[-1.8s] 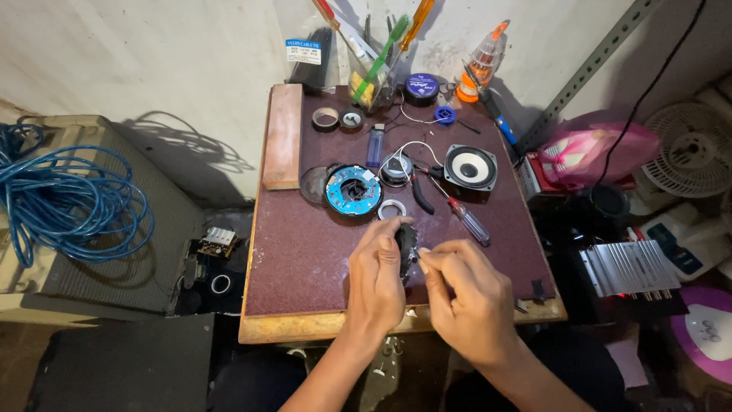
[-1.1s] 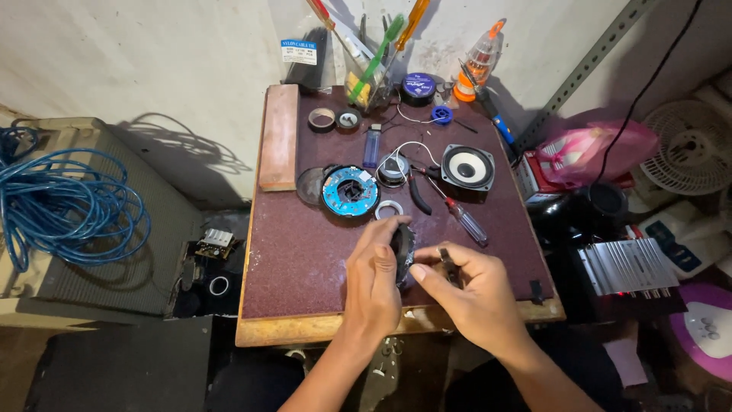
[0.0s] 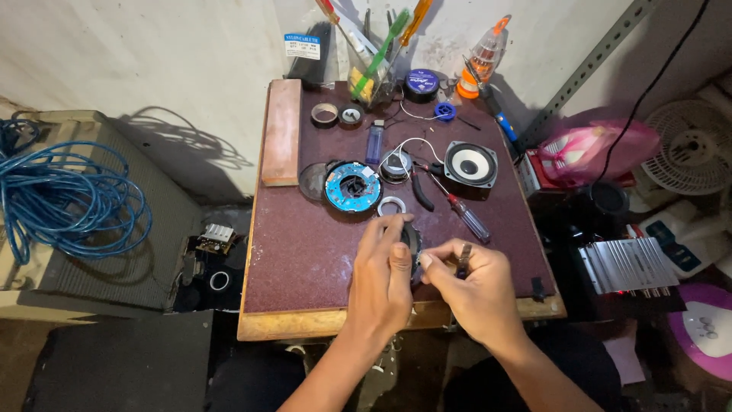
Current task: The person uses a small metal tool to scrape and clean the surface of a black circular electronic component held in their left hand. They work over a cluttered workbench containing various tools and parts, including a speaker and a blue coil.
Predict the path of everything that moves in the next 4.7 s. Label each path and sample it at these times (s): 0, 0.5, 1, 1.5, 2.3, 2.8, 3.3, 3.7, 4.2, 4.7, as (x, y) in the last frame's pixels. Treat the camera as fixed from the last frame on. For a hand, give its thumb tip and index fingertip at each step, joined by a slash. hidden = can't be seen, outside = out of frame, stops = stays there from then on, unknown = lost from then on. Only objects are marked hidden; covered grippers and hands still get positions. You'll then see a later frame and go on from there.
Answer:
black plastic ring component: (409, 250) (410, 250) (410, 250) (411, 250) (411, 248) (368, 245) (344, 245) (328, 245) (344, 249) (393, 264)
slim metal utility knife: (463, 263) (465, 264) (469, 266) (471, 263) (473, 258) (477, 274) (472, 255) (468, 241) stops
left hand: (397, 246)/(415, 215) (398, 246)/(414, 215) (396, 246)/(414, 216) (397, 246)/(414, 214) (405, 251)/(409, 216) (325, 220)/(394, 206) (286, 223)/(368, 202) (267, 225)/(348, 199) (283, 226)/(370, 207) (333, 240)/(407, 187)
right hand: (424, 257)/(422, 264) (425, 257)/(420, 264) (422, 264)/(416, 258) (425, 258)/(419, 266) (439, 251)/(438, 261) (444, 243)/(438, 227) (431, 240)/(417, 227) (449, 278)/(418, 264) (434, 323)/(404, 338) (435, 261)/(437, 230)

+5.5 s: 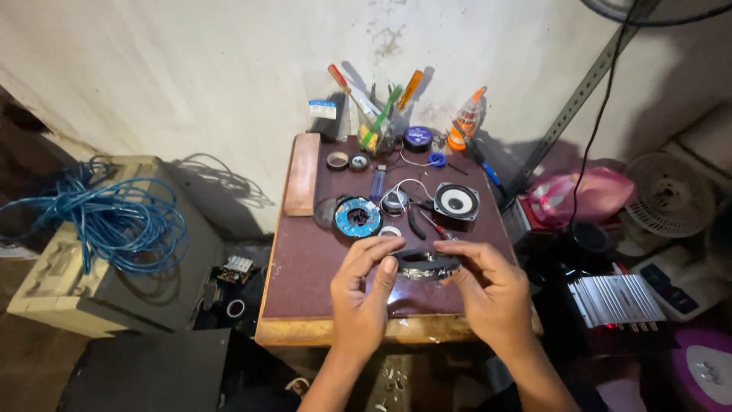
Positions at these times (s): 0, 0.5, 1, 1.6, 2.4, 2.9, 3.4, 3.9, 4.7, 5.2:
black plastic ring component: (424, 265) (421, 257) (432, 252) (437, 258) (418, 262) (411, 266) (408, 267) (405, 271) (394, 267) (393, 267)
left hand: (391, 259)/(404, 243) (406, 265)/(398, 236) (421, 265)/(410, 235) (426, 272)/(418, 250) (416, 272)/(418, 251) (415, 272)/(415, 253) (412, 272)/(416, 253) (411, 276)/(414, 253) (394, 251)/(393, 245) (392, 251)/(390, 241)
right hand: (451, 263)/(443, 251) (450, 261)/(438, 244) (444, 261)/(433, 240) (422, 262)/(420, 259) (430, 262)/(432, 255) (430, 259)/(427, 254) (422, 259)/(420, 256) (422, 263)/(421, 264) (435, 309)/(436, 314) (439, 268)/(429, 265)

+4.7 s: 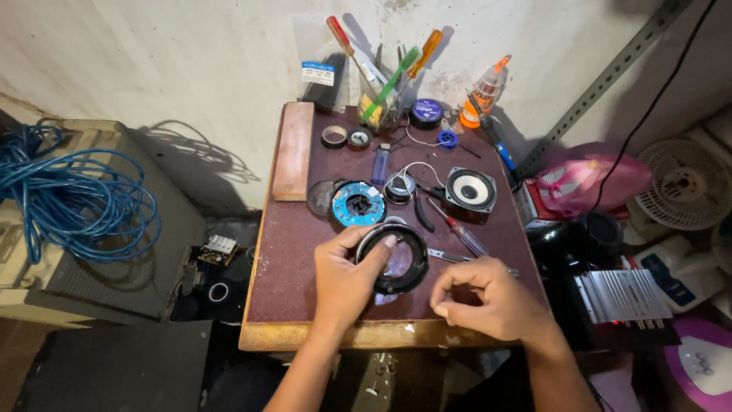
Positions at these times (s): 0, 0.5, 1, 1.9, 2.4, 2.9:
black plastic ring component: (391, 259) (389, 259) (391, 259) (444, 237) stops
left hand: (391, 240)/(391, 233) (389, 240)/(386, 228) (388, 239)/(386, 226) (425, 259)/(428, 248) (417, 260)/(422, 256) (403, 253)/(400, 253)
right hand: (437, 306)/(438, 313) (442, 260)/(430, 255) (432, 258)/(419, 257) (480, 226)/(466, 216) (472, 229)/(468, 223) (462, 239)/(462, 233)

